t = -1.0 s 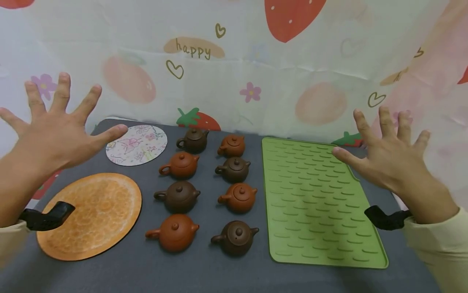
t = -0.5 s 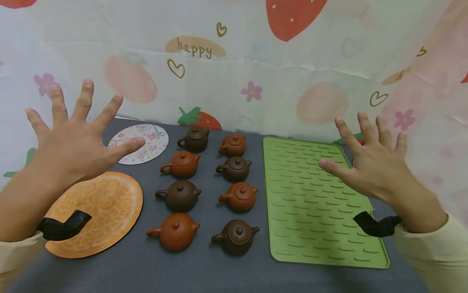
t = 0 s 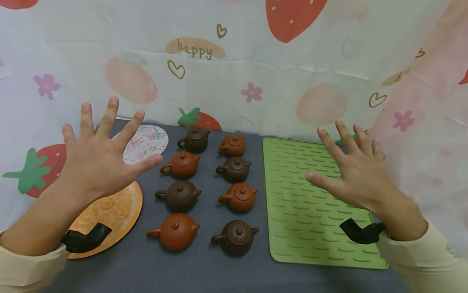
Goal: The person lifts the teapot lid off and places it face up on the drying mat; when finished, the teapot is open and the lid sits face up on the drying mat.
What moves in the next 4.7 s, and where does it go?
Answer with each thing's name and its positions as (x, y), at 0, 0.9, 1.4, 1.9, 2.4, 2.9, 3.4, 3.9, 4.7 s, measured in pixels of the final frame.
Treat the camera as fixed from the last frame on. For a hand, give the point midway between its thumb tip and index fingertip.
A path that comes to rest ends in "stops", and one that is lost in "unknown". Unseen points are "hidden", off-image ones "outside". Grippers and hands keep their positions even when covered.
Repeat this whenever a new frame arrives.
left hand: (153, 135) (183, 170) (202, 187) (217, 205) (224, 216) (223, 226) (224, 232) stops
right hand: (307, 152) (287, 169) (277, 178) (266, 188) (255, 196) (245, 204) (236, 218) (233, 226) (235, 224)

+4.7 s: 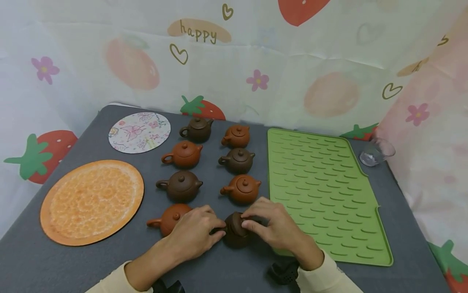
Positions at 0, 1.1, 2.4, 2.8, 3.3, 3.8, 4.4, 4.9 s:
dark brown teapot lid: (238, 223) (260, 210) (334, 210) (344, 219) (348, 227) (351, 232) (351, 237) (352, 238)
right hand: (238, 218) (261, 198) (327, 204) (336, 211) (336, 219) (339, 221) (340, 226) (339, 228)

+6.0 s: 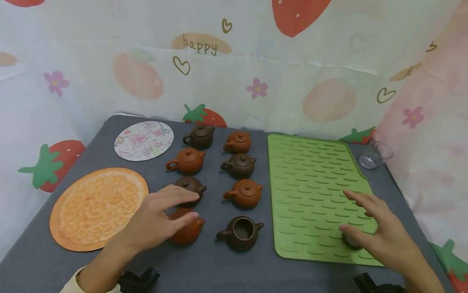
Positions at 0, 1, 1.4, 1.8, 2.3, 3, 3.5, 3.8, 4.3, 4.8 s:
wide red clay teapot lid: (181, 220) (181, 220) (181, 220) (181, 220) (181, 220) (178, 223) (179, 221) (179, 218) (189, 212) (200, 204)
left hand: (199, 204) (152, 204) (155, 208) (161, 214) (165, 218) stops
right hand: (330, 204) (241, 200) (210, 208) (191, 211) (177, 214) (180, 216) (183, 214) (188, 211) (199, 205) (209, 191)

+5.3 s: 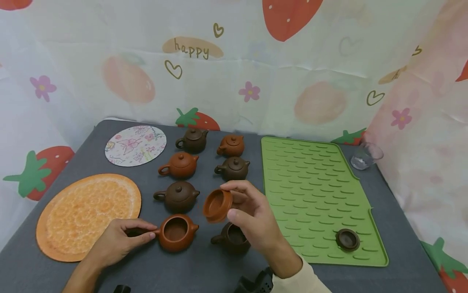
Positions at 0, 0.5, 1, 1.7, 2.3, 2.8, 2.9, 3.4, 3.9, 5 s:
wide red clay teapot lid: (218, 205) (251, 204) (276, 210) (300, 218) (307, 229) (304, 234) (304, 234) (301, 236) (301, 236) (298, 238)
left hand: (160, 224) (161, 224) (161, 224) (160, 224) (160, 224) (160, 224) (160, 224) (161, 224) (161, 221) (206, 183)
right hand: (224, 194) (251, 194) (270, 204) (292, 211) (297, 219) (294, 224) (294, 224) (291, 226) (292, 226) (291, 189)

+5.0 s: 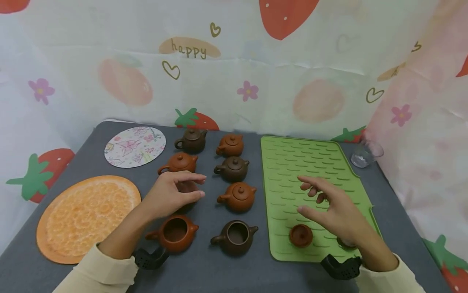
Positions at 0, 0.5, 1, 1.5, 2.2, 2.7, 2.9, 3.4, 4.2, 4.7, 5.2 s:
small red clay teapot lid: (241, 191) (241, 191) (241, 191) (241, 191) (239, 191) (239, 189) (241, 186) (247, 179) (270, 170) (295, 168) (321, 174)
left hand: (204, 183) (223, 176) (228, 187) (224, 193) stops
right hand: (290, 189) (263, 177) (246, 177) (238, 183) (235, 189) (238, 184) (241, 182) (246, 171) (268, 170) (288, 168) (311, 172)

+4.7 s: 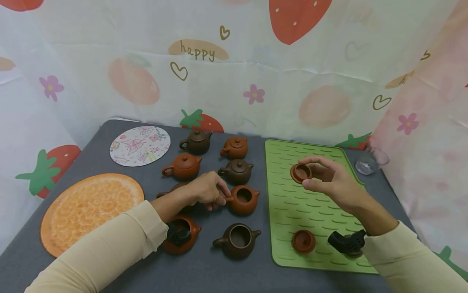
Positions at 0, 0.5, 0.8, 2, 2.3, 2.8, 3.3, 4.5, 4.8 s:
small red clay teapot lid: (301, 173) (326, 180) (333, 186) (340, 213) (341, 215) stops
left hand: (226, 197) (225, 197) (225, 197) (225, 197) (225, 197) (225, 197) (225, 195) (194, 165) (182, 167)
right hand: (293, 172) (316, 177) (322, 182) (328, 207) (328, 210) (328, 211) (330, 207) (310, 186) (298, 181)

